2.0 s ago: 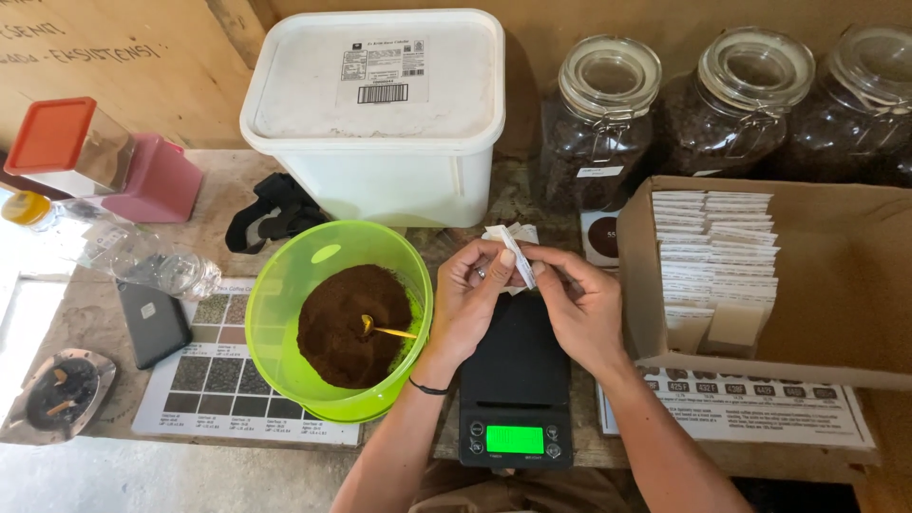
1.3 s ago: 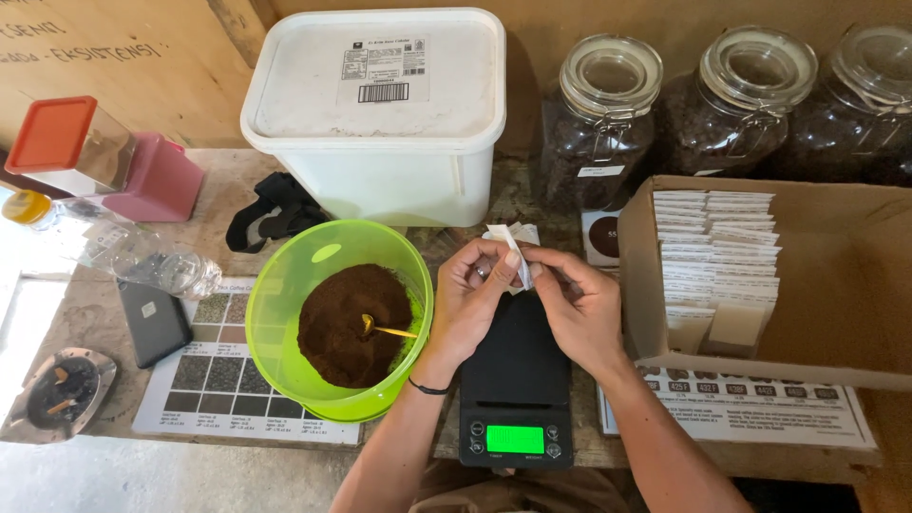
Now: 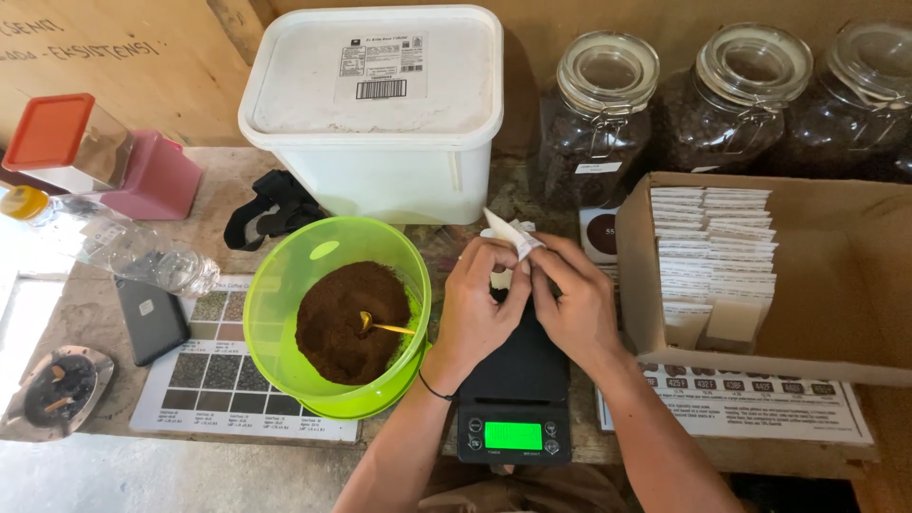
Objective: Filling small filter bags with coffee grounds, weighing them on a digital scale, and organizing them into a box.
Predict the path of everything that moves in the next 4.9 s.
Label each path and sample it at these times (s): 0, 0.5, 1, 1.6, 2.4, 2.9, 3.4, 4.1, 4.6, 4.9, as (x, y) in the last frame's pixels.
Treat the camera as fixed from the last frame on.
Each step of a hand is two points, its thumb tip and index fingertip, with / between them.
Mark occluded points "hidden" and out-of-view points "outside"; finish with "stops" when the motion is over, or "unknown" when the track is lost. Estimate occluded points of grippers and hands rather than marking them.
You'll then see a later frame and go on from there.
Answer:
white filter bag: (510, 237) (525, 249) (518, 264) (530, 269) (520, 263) (476, 362) (334, 468) (250, 432) (221, 417) (204, 412)
small gold spoon: (386, 326) (386, 326) (386, 326) (386, 326) (386, 326) (386, 326) (386, 326) (342, 307) (323, 269) (312, 286)
left hand: (522, 259)/(514, 270) (493, 269)/(511, 216) (528, 280)/(525, 225) (520, 279)/(530, 237) (542, 278)/(516, 232) (513, 390)/(468, 332) (364, 491)/(337, 431) (281, 448)/(241, 399) (253, 433)/(205, 394) (239, 420)/(190, 390)
right hand: (535, 257)/(518, 249) (548, 267)/(530, 253) (532, 274)/(526, 281) (522, 284)/(521, 270) (538, 266)/(551, 269) (514, 268)/(516, 270) (349, 322)/(365, 313) (318, 306)/(327, 308) (296, 256)/(305, 268) (287, 258)/(300, 278)

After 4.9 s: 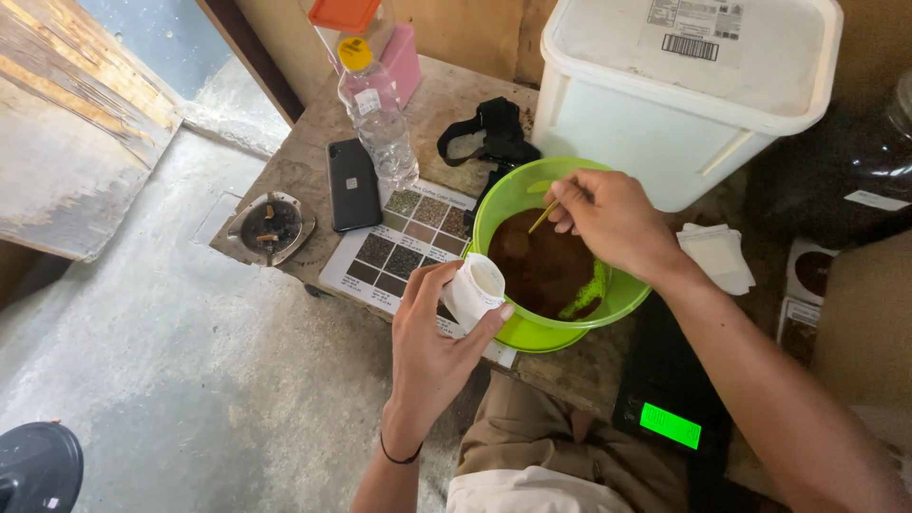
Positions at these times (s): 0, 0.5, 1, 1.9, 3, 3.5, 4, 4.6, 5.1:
white filter bag: (475, 291) (487, 280) (488, 276) (490, 279) (487, 280) (493, 279) stops
small gold spoon: (543, 218) (548, 219) (564, 204) (571, 213) (543, 243) (555, 224) (579, 202) (545, 239) (556, 229)
left hand: (507, 309)/(463, 268) (522, 291)/(473, 251) (521, 293)/(474, 253) (526, 296)/(473, 255) (519, 296)/(471, 259) (527, 293)/(479, 253) (522, 300)/(477, 261) (520, 298)/(474, 262) (529, 296)/(480, 257)
right hand: (559, 183)/(549, 206) (590, 176)/(568, 198) (616, 162)/(593, 185) (621, 163)/(595, 190) (562, 211)/(552, 232) (601, 190)/(577, 202) (606, 176)/(597, 188) (565, 208)/(555, 226) (600, 191)/(577, 209)

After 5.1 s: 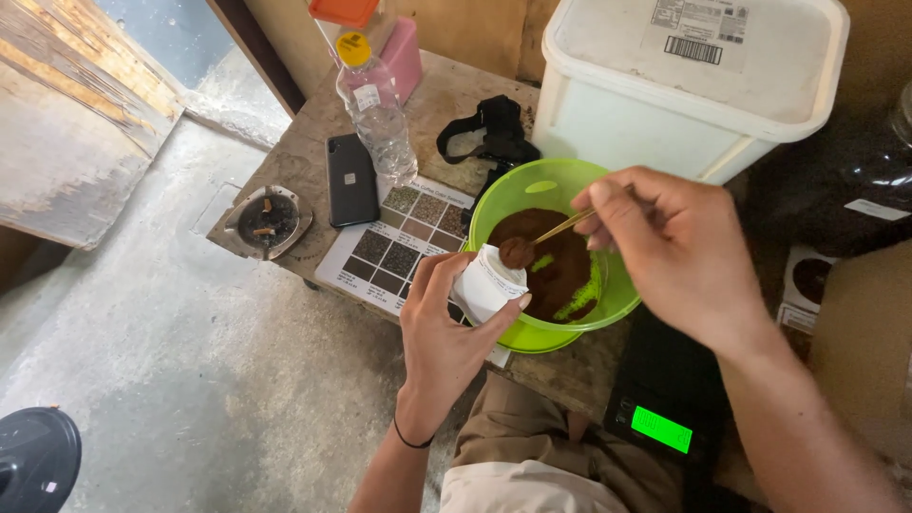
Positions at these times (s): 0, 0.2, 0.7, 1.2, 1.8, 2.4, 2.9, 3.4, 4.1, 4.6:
white filter bag: (490, 285) (490, 284) (484, 289) (495, 310) (553, 370) (685, 395) (743, 342) (734, 347) stops
small gold spoon: (553, 231) (514, 273) (571, 220) (546, 294) stops
left hand: (523, 298)/(476, 258) (522, 301)/(476, 258) (518, 303)/(469, 268) (529, 324)/(480, 285) (585, 377)/(528, 333) (697, 395)/(652, 345) (692, 365)/(707, 346) (692, 359)/(700, 330) (683, 356)/(684, 308) (691, 364)/(683, 333)
right hand: (597, 195)/(574, 212) (544, 268)/(524, 267) (591, 205)/(580, 208) (551, 288)/(545, 297) (604, 368)/(567, 345) (680, 385)/(667, 327) (755, 344)/(769, 312) (750, 351)/(773, 336) (795, 365)/(777, 347) (790, 362)/(780, 347)

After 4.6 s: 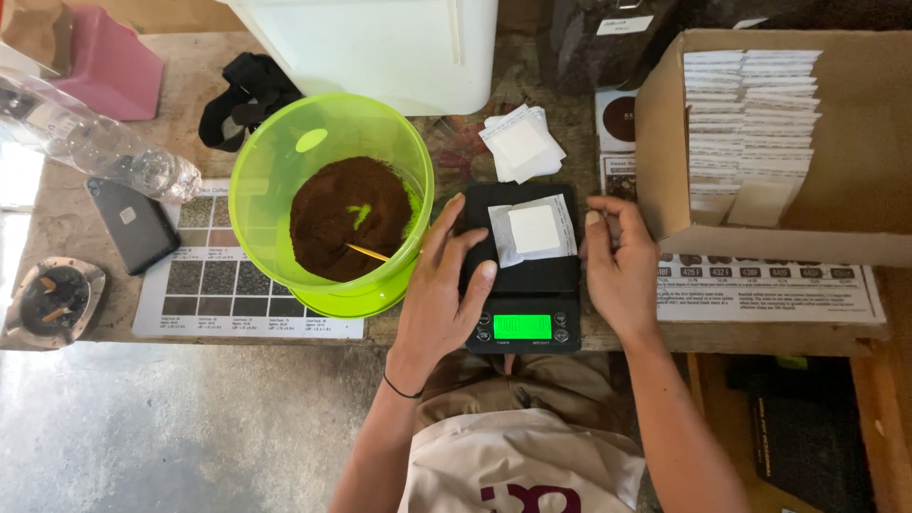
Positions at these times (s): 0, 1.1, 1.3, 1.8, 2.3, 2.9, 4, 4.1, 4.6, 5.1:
white filter bag: (533, 229) (546, 231) (549, 235) (441, 301) (314, 352) (259, 339) (250, 312) (250, 312) (250, 313) (261, 317)
small gold spoon: (366, 252) (366, 252) (366, 252) (366, 252) (366, 252) (358, 246) (291, 282) (301, 278) (320, 186) (379, 210)
left hand: (491, 264)/(484, 234) (539, 276)/(524, 248) (543, 285)/(518, 233) (500, 325)/(454, 247) (375, 357)/(316, 325) (319, 341)/(261, 313) (309, 311)/(241, 288) (311, 310)/(241, 287) (312, 311)/(239, 291) (318, 313)/(247, 292)
right hand: (601, 216)/(591, 204) (591, 224)/(600, 199) (580, 231)/(595, 196) (482, 303)/(451, 252) (329, 220)/(320, 201) (369, 249)/(373, 229) (228, 282)/(245, 288) (238, 269)/(265, 277) (284, 147)/(310, 157) (347, 195)/(361, 209)

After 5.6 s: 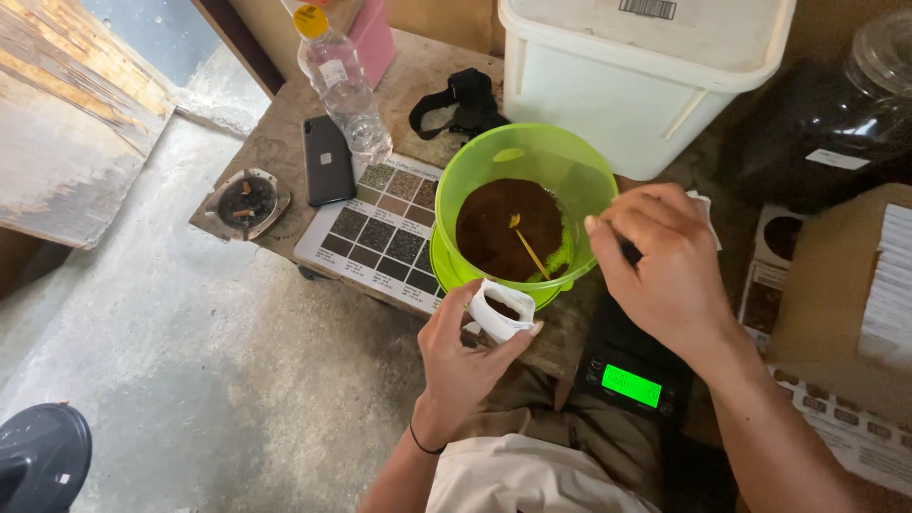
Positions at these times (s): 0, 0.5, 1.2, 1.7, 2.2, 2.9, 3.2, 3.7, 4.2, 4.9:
white filter bag: (500, 311) (606, 328) (693, 297) (700, 303) (700, 303) (700, 303) (721, 306) (739, 312) (659, 325) (500, 327)
left hand: (534, 331)/(483, 286) (619, 345)/(587, 299) (647, 301)/(654, 267) (637, 299)/(643, 266) (635, 297)/(639, 265) (653, 313)/(649, 287) (678, 345)/(677, 310) (682, 351)/(679, 285) (670, 365)/(651, 287) (526, 349)/(496, 305)
right hand: (593, 217)/(611, 254) (605, 341)/(598, 268) (715, 295)/(743, 266) (759, 305)/(748, 297) (768, 304)/(751, 295) (768, 306)/(753, 296) (755, 304)/(754, 293) (732, 309)/(756, 283) (666, 325)/(675, 281) (528, 252)/(552, 239)

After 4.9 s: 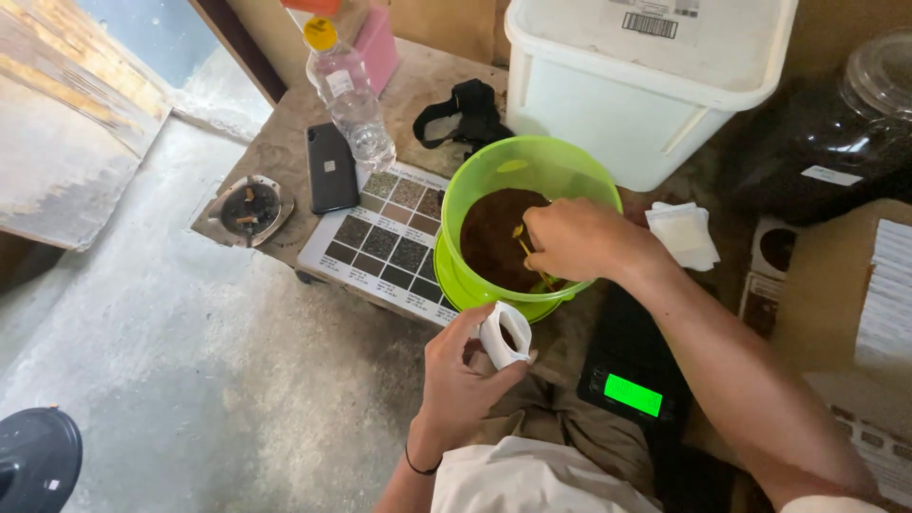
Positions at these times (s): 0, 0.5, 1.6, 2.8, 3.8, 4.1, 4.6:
white filter bag: (504, 336) (486, 326) (457, 300) (538, 338) (706, 310) (700, 310) (699, 315)
small gold spoon: (529, 252) (527, 239) (525, 215) (541, 250) stops
left hand: (528, 357)/(499, 313) (510, 346)/(478, 306) (485, 315)/(446, 278) (569, 351)/(527, 308) (698, 353)/(678, 257) (673, 329)/(666, 267) (647, 314)/(649, 268)
right hand: (530, 261)/(554, 249) (547, 259)/(543, 240) (553, 169)/(543, 178) (600, 248)/(593, 261) (712, 313)/(725, 273) (712, 313)/(733, 285) (761, 321)/(753, 307)

